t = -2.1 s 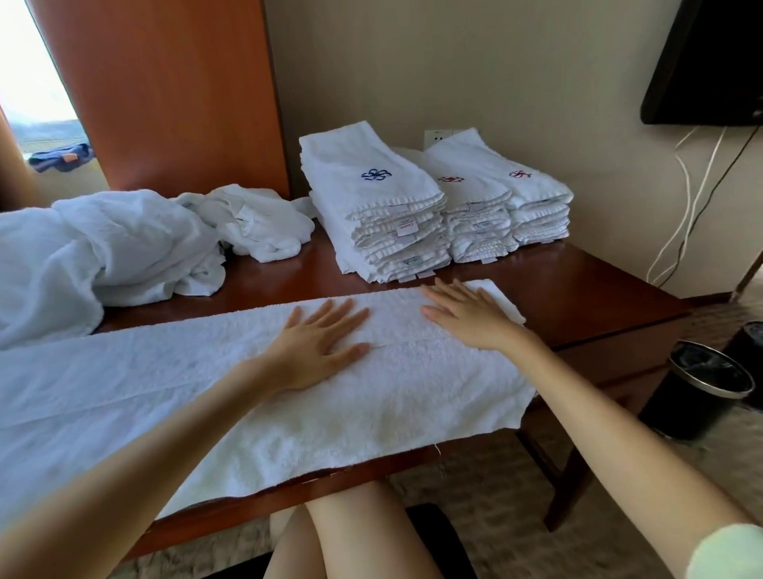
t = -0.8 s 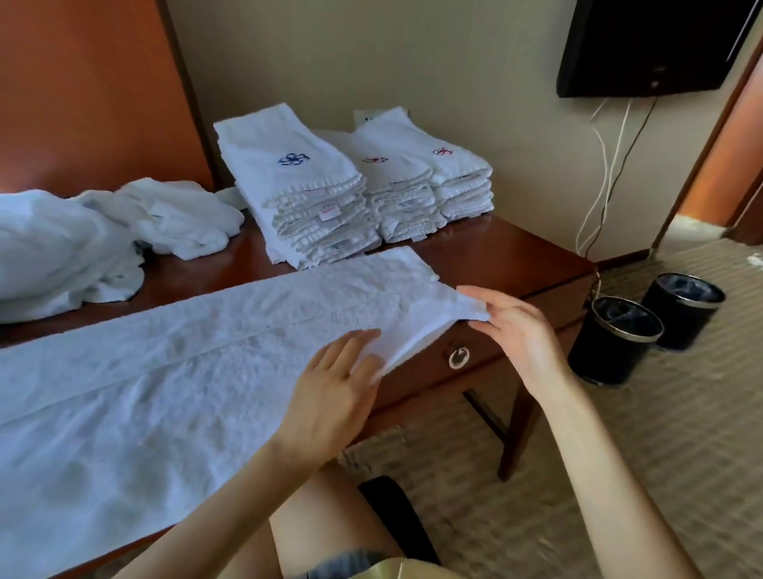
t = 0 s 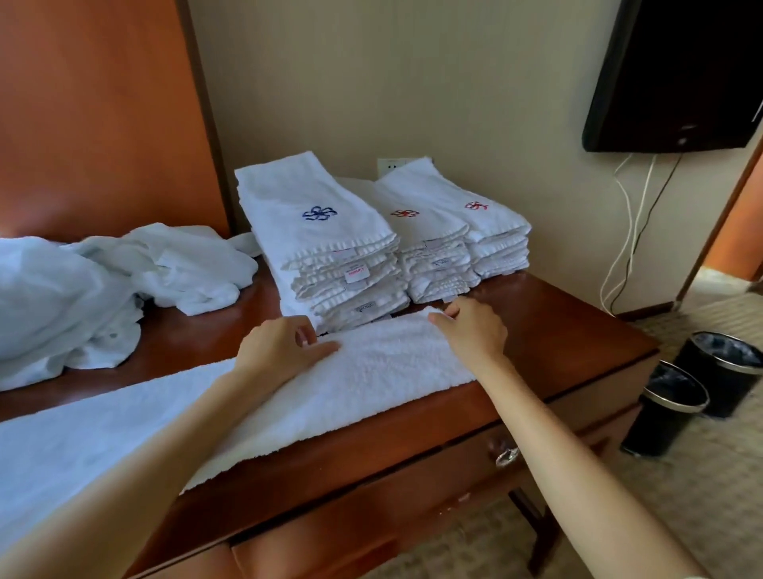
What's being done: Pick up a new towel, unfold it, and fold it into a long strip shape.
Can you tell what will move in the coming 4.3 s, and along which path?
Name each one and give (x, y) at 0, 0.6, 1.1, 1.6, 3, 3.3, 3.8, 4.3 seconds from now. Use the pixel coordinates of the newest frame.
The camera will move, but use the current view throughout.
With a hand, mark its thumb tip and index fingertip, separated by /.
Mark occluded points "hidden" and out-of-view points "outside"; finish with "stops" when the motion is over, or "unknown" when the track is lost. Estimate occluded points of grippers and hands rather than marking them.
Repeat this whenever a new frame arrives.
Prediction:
white towel with red logo: (179, 418) (100, 451) (160, 455) (39, 515) (109, 446) (113, 447) (130, 453) (155, 434)
left hand: (338, 341)/(310, 346) (249, 373)/(243, 369) outside outside outside outside (142, 430)/(139, 383) (363, 397)/(383, 350)
right hand: (431, 309)/(445, 316) (365, 340)/(366, 323) outside outside outside outside (161, 420)/(159, 389) (450, 326)/(477, 312)

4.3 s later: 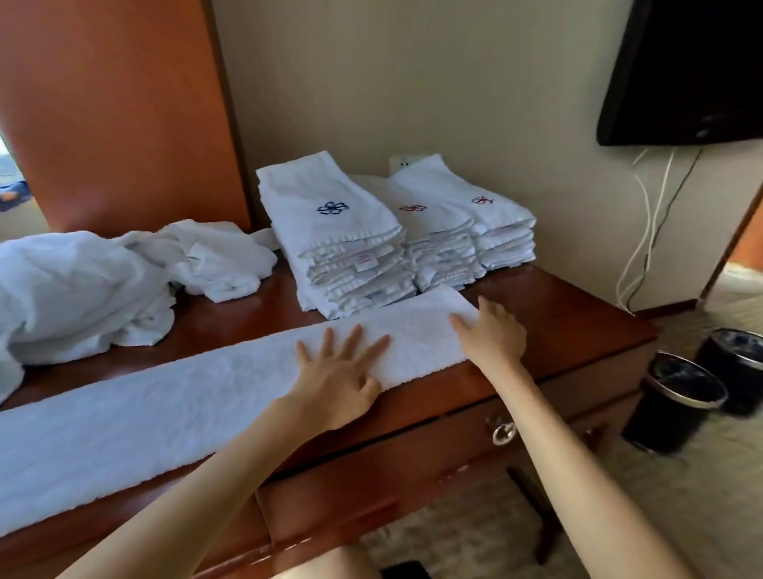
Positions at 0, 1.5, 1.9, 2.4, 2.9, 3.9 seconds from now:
white towel with red logo: (191, 400) (43, 444) outside outside (13, 461) (137, 426)
left hand: (371, 373)/(389, 331) outside outside outside outside outside
right hand: (454, 312)/(481, 299) (195, 425)/(135, 389) (193, 423)/(129, 372) (192, 420)/(113, 390) (20, 413)/(27, 382) (210, 381)/(261, 328)

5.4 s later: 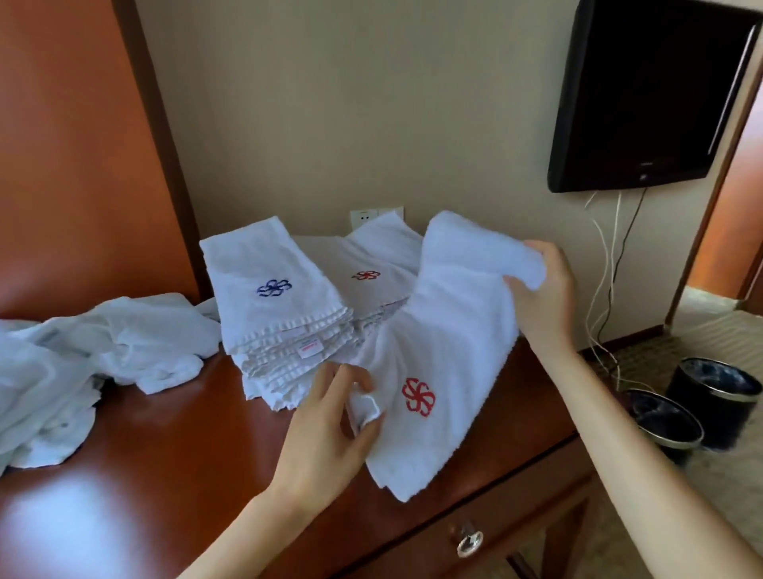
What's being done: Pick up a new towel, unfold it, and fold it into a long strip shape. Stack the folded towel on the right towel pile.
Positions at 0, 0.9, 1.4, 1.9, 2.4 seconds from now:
white towel with red logo: (447, 346) (355, 271) (348, 256) stops
left hand: (378, 413)/(373, 389) (366, 357)/(357, 317) (289, 386)/(304, 333) outside (78, 427)/(86, 378)
right hand: (509, 277)/(515, 277) (330, 242)/(333, 233) (356, 288)/(343, 275) (83, 441)/(58, 432) (171, 354)/(173, 334)

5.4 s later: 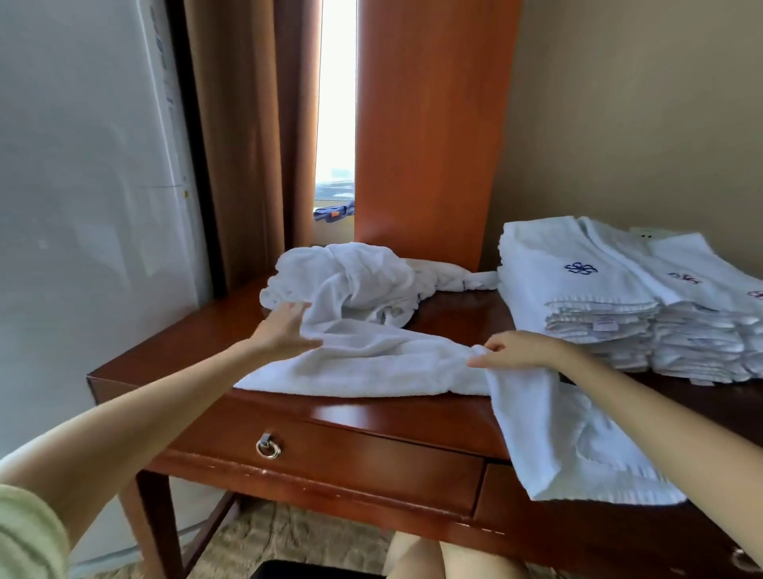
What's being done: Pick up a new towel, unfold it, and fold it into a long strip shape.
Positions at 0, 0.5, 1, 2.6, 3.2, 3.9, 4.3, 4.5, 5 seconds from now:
white towel with red logo: (453, 368) (488, 385) (449, 387) (464, 378) (451, 373) (446, 377) (457, 385) (454, 390) (451, 383)
left hand: (318, 345)/(304, 305) (364, 398)/(363, 333) (301, 357)/(299, 376) (318, 390)/(346, 368) (251, 323)/(265, 298) (276, 359)/(271, 328) (275, 306)/(274, 317) (275, 338)/(264, 346) (274, 340)/(266, 331)
right hand: (462, 364)/(488, 364) (589, 385)/(583, 388) (425, 370)/(419, 376) (443, 397)/(427, 393) (426, 346)/(433, 363) (441, 384)/(459, 395) (462, 378)/(474, 391) (456, 381)/(463, 394) (462, 386)/(483, 394)

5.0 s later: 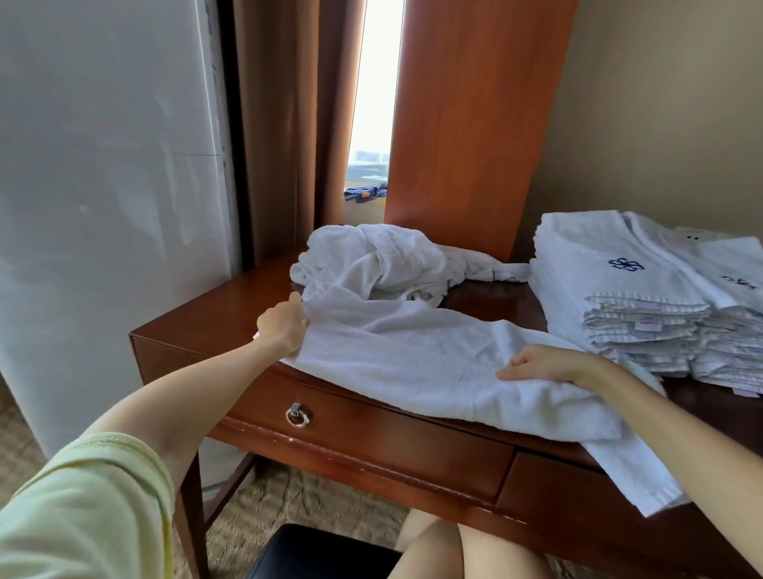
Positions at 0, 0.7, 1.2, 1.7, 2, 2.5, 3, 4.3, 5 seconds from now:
white towel with red logo: (477, 370) (435, 359) (463, 368) (464, 368) (464, 367) (464, 367) (466, 363) (479, 380) (470, 364)
left hand: (304, 313)/(297, 304) (597, 419)/(578, 364) (588, 402)/(577, 371) (567, 393)/(566, 381) (561, 396)/(563, 395) (558, 381)/(575, 385) (634, 382)/(627, 374) (690, 458)/(698, 452) (650, 398)/(664, 390)
right hand: (492, 373)/(513, 383) (634, 393)/(670, 401) outside outside outside outside (728, 420)/outside outside (751, 400)/(761, 395)

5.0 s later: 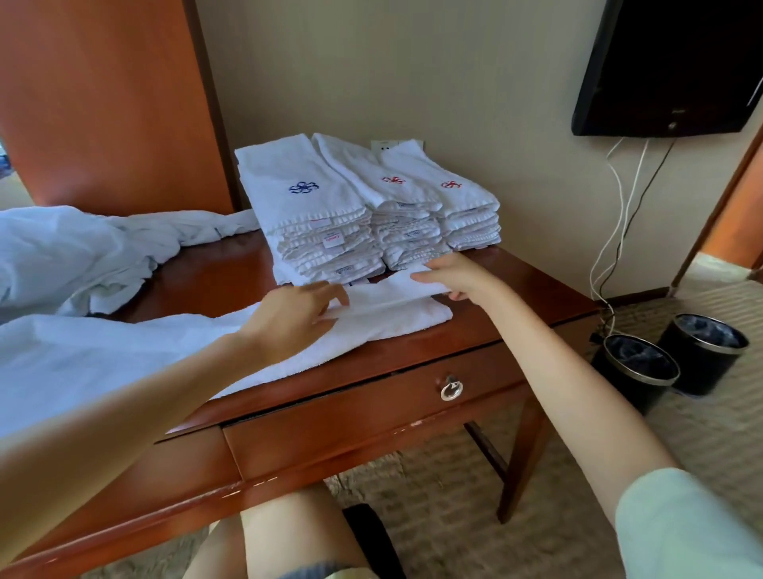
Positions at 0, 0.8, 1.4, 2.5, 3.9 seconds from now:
white towel with red logo: (155, 358) (157, 365) (166, 366) (227, 352) (177, 360)
left hand: (336, 310)/(345, 298) (345, 329)/(362, 307) (350, 334)/(354, 303) (12, 359)/outside outside
right hand: (411, 275)/(418, 269) (415, 297)/(446, 305) (444, 280)/(451, 271) (43, 327)/(101, 342) (55, 409)/outside

